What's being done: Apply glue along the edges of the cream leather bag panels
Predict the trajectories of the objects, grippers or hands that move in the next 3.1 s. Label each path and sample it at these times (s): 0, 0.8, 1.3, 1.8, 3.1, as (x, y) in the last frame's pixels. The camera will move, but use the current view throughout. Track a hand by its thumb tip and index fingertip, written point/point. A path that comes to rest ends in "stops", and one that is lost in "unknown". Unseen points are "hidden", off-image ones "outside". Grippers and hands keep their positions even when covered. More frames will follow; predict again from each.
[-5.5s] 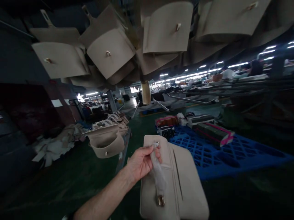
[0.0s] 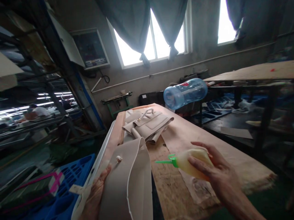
cream leather bag: hidden hidden (127, 184) (128, 184) (125, 196)
glue bottle with green nozzle: (192, 163) (173, 154) (176, 164) (174, 163) (188, 192)
right hand: (189, 154)/(192, 145) (169, 150)/(171, 144) (172, 157)/(173, 153) (170, 157)/(172, 153) (181, 178)/(183, 168)

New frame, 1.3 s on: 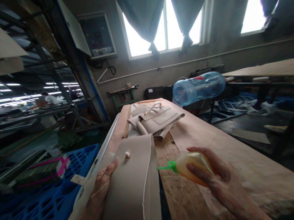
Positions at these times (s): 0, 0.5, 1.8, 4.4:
cream leather bag: (132, 180) (132, 180) (129, 193) (128, 181)
glue bottle with green nozzle: (193, 167) (190, 166) (209, 203) outside
left hand: (118, 162)/(119, 159) (119, 159)/(122, 158) (118, 161)/(122, 161) (127, 141)/(131, 139)
right hand: (189, 159)/(189, 154) (186, 159)/(187, 153) (201, 186)/(200, 172) outside/(279, 218)

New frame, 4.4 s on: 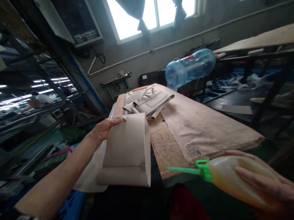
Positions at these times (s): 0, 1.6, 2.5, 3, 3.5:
cream leather bag: (126, 150) hidden (115, 155) stops
glue bottle with green nozzle: (239, 180) (188, 157) (191, 162) (192, 166) (191, 164)
right hand: (235, 160)/(228, 153) (184, 151)/(185, 143) (187, 157)/(189, 146) (188, 161)/(190, 150) (187, 158)/(189, 149)

